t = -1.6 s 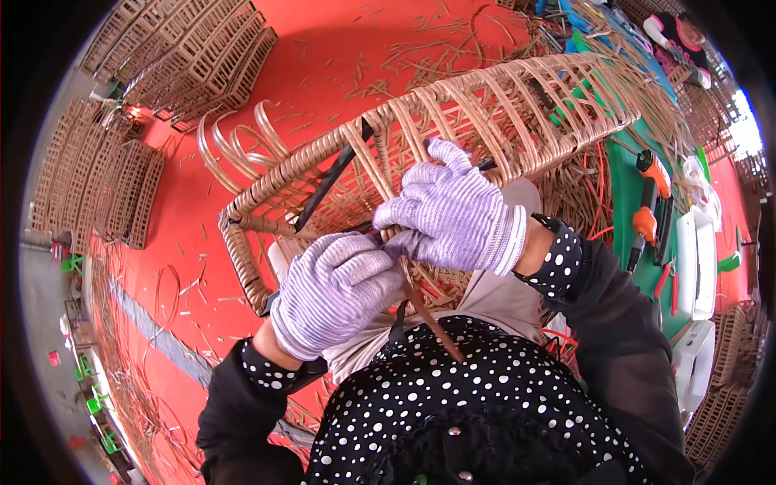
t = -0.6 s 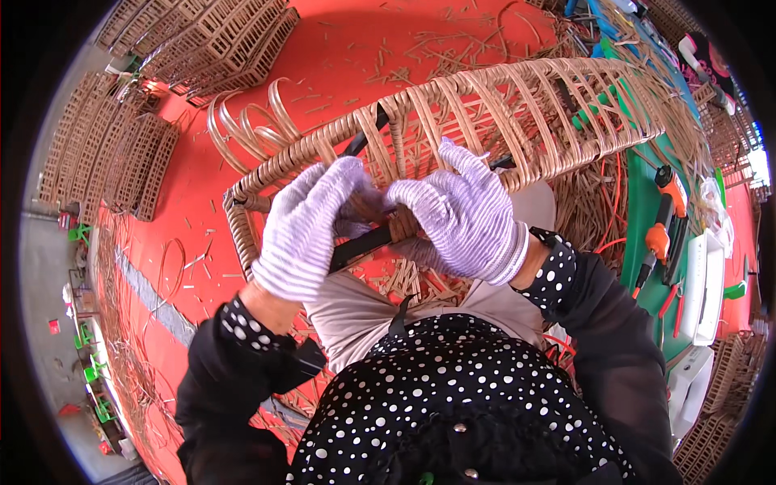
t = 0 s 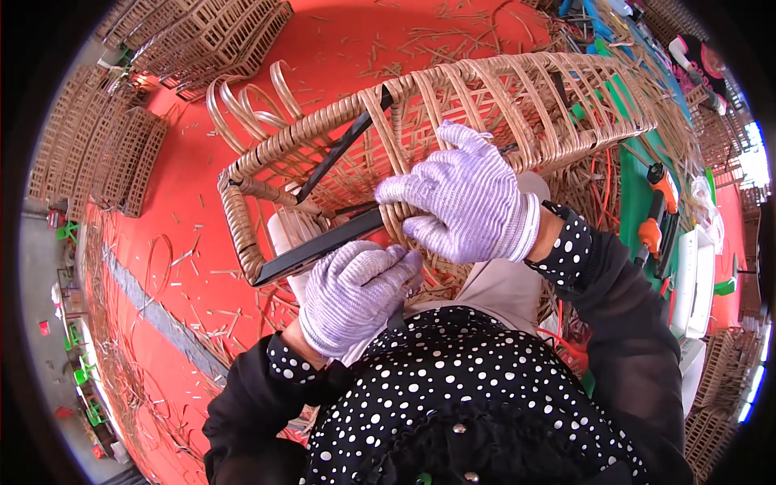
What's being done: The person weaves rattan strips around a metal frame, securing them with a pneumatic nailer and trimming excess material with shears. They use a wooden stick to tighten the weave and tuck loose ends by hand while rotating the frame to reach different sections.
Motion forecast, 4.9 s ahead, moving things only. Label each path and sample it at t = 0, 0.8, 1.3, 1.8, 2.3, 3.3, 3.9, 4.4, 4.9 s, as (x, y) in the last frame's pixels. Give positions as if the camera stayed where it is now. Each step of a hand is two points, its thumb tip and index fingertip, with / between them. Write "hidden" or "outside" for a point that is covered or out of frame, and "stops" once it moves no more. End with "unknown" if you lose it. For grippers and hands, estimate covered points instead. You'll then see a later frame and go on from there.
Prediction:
woven rattan basket frame: (436, 139) (439, 138) (471, 135) (487, 139) (459, 153) (444, 155) (455, 142) (501, 116) (517, 111)
orange pneumatic nailer: (657, 209) (657, 209) (657, 209) (659, 212) (699, 206) (443, 216) (574, 230) (669, 222) (662, 211)
tan rattan strip: (395, 228) (388, 216) (396, 222) (404, 228) (413, 234) hidden (425, 219) (393, 212) (386, 220)
left hand: (407, 284)/(412, 262) (364, 209)/(372, 202) (362, 245)/(358, 227) (376, 253)/(360, 222) (418, 255)/(395, 223) (422, 256)/(407, 217) (421, 246)/(400, 210) (369, 218)/(353, 219) (351, 203)/(340, 208)
right hand: (408, 227)/(388, 188) (400, 213)/(407, 198) (395, 231)/(400, 209) (649, 203)/(656, 210) (695, 222)/(691, 208) (540, 295)/(533, 272) (625, 272)/(617, 251) (647, 229)/(657, 232) (648, 292)/(671, 291)

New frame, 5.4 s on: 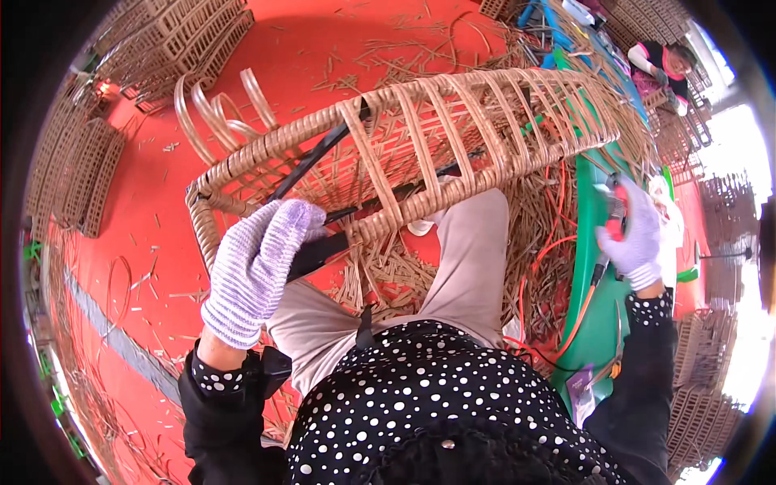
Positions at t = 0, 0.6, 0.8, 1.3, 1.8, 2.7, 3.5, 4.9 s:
woven rattan basket frame: (412, 152) (383, 154) (381, 152) (420, 146) (429, 136) (418, 143) (413, 145) (420, 162)
red-handled shears: (614, 196) (395, 221) (404, 205) (624, 268) (625, 295) stops
tan rattan strip: (257, 95) (257, 95) (257, 95) (261, 71) (379, 238) (375, 279) (349, 223) (360, 253)
left hand: (293, 210)/(315, 220) (244, 215)/(280, 207) (245, 213)/(280, 205) (286, 85)/(280, 93) (314, 194)/(318, 167) (314, 182)/(315, 149) (321, 234)/(331, 217) (341, 274)/(344, 246)
right hand: (609, 231)/(624, 189) (450, 230)/(399, 169) (451, 226)/(427, 164) (613, 272)/(637, 260) (434, 218)/(395, 278) (363, 294)/(356, 301) (311, 213)/(305, 206) (358, 260)/(348, 275)

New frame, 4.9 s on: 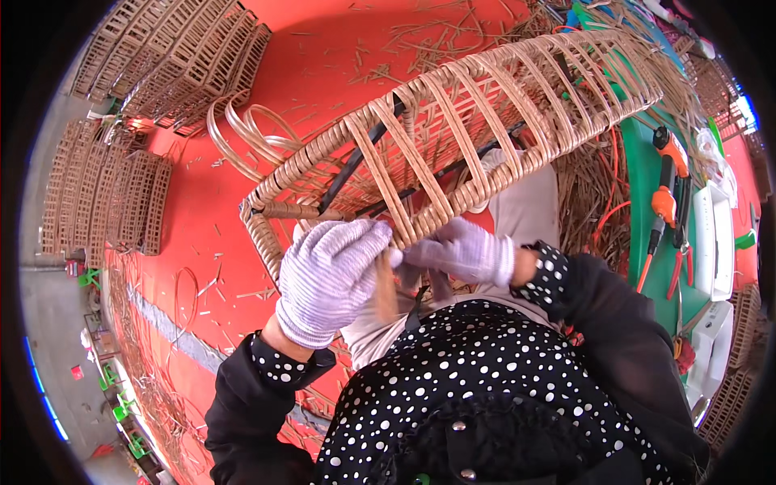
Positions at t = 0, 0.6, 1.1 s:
left hand: (381, 258)/(381, 231) (354, 239)/(365, 218) (364, 237)/(365, 229)
right hand: (396, 244)/(391, 259) (363, 232)/(350, 221) (460, 223)/(448, 216)

